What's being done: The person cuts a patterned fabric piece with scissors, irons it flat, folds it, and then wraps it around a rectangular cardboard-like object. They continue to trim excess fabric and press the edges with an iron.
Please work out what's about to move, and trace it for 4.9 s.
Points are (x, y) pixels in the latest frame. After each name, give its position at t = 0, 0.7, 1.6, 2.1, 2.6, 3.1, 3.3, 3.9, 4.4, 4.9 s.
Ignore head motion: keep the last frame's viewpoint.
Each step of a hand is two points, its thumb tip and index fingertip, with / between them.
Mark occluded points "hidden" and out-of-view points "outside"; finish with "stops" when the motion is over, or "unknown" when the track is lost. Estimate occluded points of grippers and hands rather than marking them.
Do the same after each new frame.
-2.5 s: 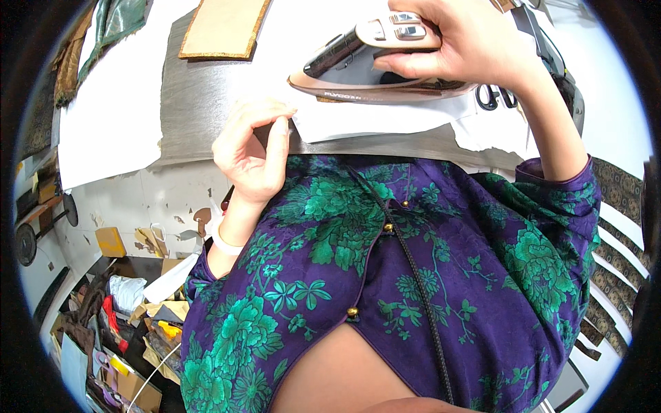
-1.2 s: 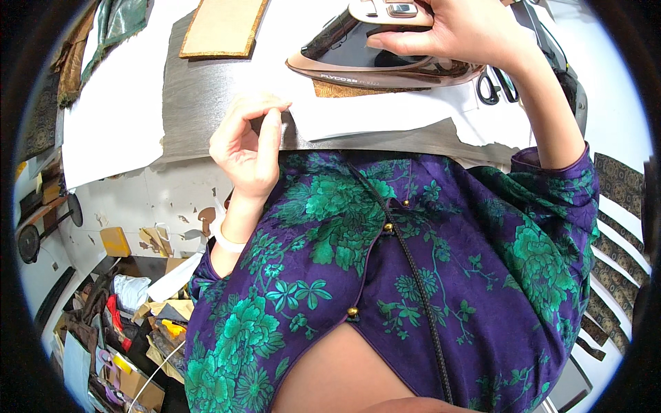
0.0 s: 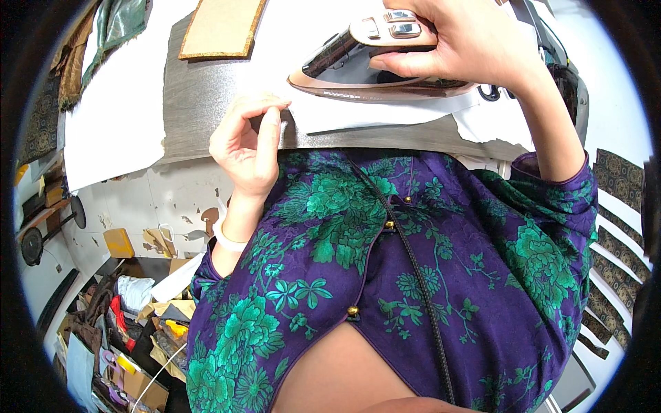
steam iron: (387, 62) (385, 81) (552, 32) (596, 109) (594, 122) stops
gold patterned fabric piece: (344, 61) (344, 61) (344, 61) (325, 62) (342, 40) outside outside outside outside outside
left hand: (274, 110)/(280, 105) (274, 108)/(280, 104) (320, 77)/(307, 39) (292, 64)/(281, 58) (289, 49)/(284, 39) (237, 25)/(177, 8) outside outside outside outside
right hand: (385, 62)/(435, 41) (391, 93)/(429, 65) unknown

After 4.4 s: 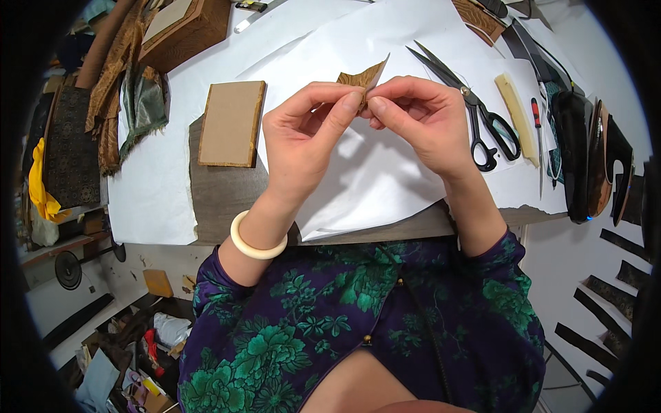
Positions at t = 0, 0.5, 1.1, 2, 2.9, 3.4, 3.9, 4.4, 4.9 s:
gold patterned fabric piece: (362, 80) (364, 79) (362, 80) (358, 82) (330, 56) (305, 44) (341, 60) (344, 89) (349, 90)
white backing paper: hidden hidden hidden hidden (379, 55) (367, 40) (404, 62) (391, 84) (392, 114)
left hand: (352, 105)/(360, 92) (359, 112)/(363, 98) (365, 115)/(369, 100) (358, 107)/(361, 93) (281, 67)/(302, 57) (252, 65)/(266, 52) (256, 72)/(291, 70) (346, 83)/(340, 90) (353, 94)/(341, 94)
right hand: (373, 104)/(364, 97) (375, 108)/(367, 102) (377, 107)/(375, 105) (374, 106)/(372, 104) (411, 72)/(402, 76) (414, 55)/(391, 60) (407, 52)/(407, 46) (395, 84)/(392, 63) (360, 103)/(395, 63)

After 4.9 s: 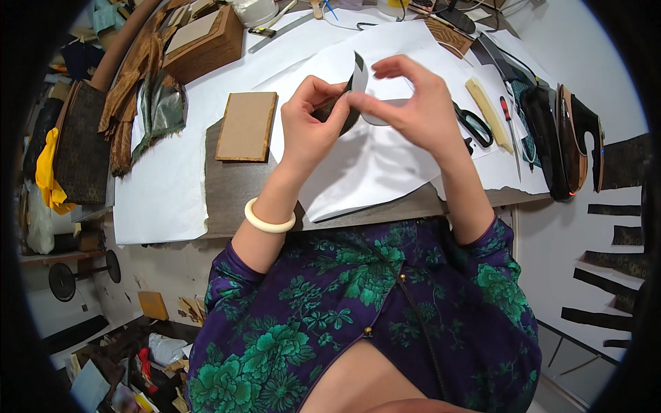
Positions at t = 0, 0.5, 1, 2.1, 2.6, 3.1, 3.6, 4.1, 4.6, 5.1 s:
gold patterned fabric piece: (346, 98) (359, 92) (341, 94) (348, 94) (333, 79) (313, 69) (336, 71) (345, 74) (349, 74) (355, 70)
white backing paper: (380, 109) (371, 81) (391, 119) (495, 248) hidden hidden hidden hidden hidden hidden
black tailor's scissors: (460, 113) (460, 113) (460, 113) (460, 113) (449, 103) (415, 148) (394, 143) (396, 144) stops
left hand: (350, 96)/(341, 97) (355, 102)/(344, 103) (326, 85)/(319, 85) (329, 79)/(344, 61) (340, 100)/(324, 42) (318, 82)/(286, 28) (353, 92)/(310, 29) (362, 99)/(317, 36) (366, 99)/(311, 35) (372, 102)/(326, 39)
right hand: (356, 100)/(381, 72) (360, 95)/(369, 95) (392, 88)/(390, 94) (519, 211)/(524, 202) (464, 137)/(465, 111) (419, 205)/(413, 176) (394, 206)/(393, 170) stops

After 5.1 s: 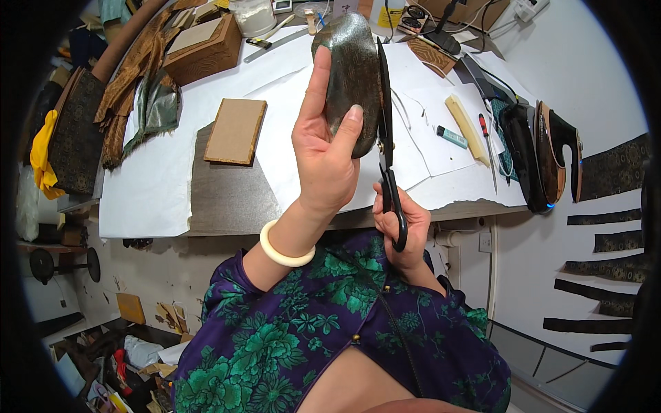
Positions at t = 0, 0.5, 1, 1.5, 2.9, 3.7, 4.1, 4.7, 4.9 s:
gold patterned fabric piece: (351, 83) (350, 81) (348, 80) (356, 145) (347, 149) (385, 148) (394, 143) (392, 136) (366, 141)
black tailor's scissors: (386, 152) (384, 151) (385, 149) (437, 157) (483, 140) (438, 124) stops
rectangular cardboard panel with yellow face: (234, 131) (234, 131) (234, 131) (234, 131) (234, 131) (234, 131) (236, 99) (257, 188) (238, 165)
right hand: (377, 216)/(377, 183) (380, 211)/(374, 183) (378, 208)/(376, 185) (431, 206)/(452, 181) (476, 174)/(490, 167) (400, 140)/(400, 139) (402, 139)/(409, 138) (386, 163)/(387, 143) (356, 184)/(362, 152)

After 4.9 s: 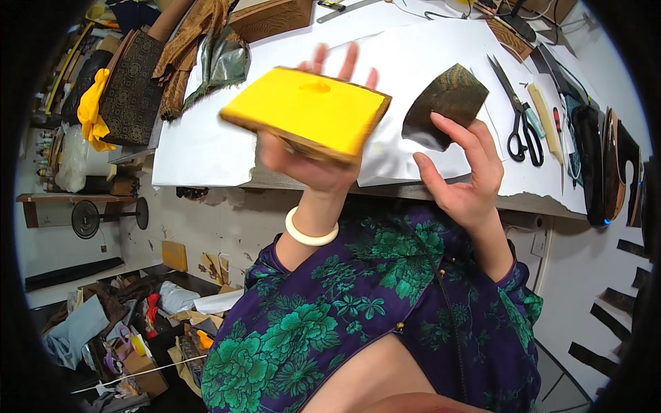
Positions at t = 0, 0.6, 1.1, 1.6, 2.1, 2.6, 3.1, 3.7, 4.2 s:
gold patterned fabric piece: (444, 105) (481, 102) (415, 119) (410, 131) (422, 114) (424, 106) (423, 106) (422, 116) (423, 113)
rectangular cardboard panel with yellow face: (307, 112) (354, 109) (380, 138) (406, 152) (419, 143) stops
left hand: (262, 135)/(306, 53) (393, 124)/(321, 82) (410, 159)/(399, 134) (389, 132)/(382, 113) (400, 109)/(401, 103) (390, 104)/(392, 99) (382, 111)/(386, 111) (382, 114)/(377, 123) (367, 114)/(376, 123)
right hand: (429, 150)/(440, 115) (472, 115)/(503, 91) (431, 151)/(433, 118) (449, 135)/(481, 93) (473, 98)/(476, 91) (462, 104)/(478, 86) (465, 101)/(477, 82) (471, 103)/(461, 118) (475, 107)/(463, 122)

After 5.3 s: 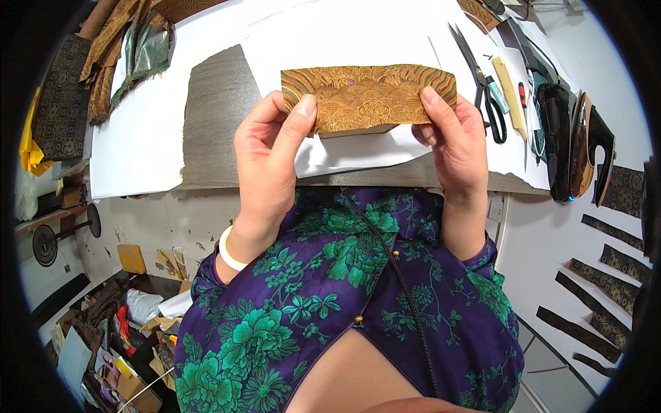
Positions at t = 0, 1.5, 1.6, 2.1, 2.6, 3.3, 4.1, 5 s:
gold patterned fabric piece: (368, 98) (380, 116) (373, 114) (372, 106) (371, 98) (371, 100) (365, 116) (376, 112)
rectangular cardboard panel with yellow face: (356, 131) (373, 126) (372, 127) hidden hidden hidden (360, 129) (375, 125)
left hand: (309, 103)/(301, 110) (358, 125)/(352, 95) (355, 126)/(344, 87) (310, 101)/(317, 111) (306, 99)/(319, 108) (313, 103)/(318, 109) (329, 111)/(339, 98) (353, 130)/(355, 110)
right hand: (424, 90)/(421, 86) (468, 92)/(429, 103) (437, 94)/(414, 108) (424, 102)/(411, 96) (426, 92)/(413, 93) (425, 96)/(413, 93) (381, 126)/(390, 98) (385, 129)/(393, 105)

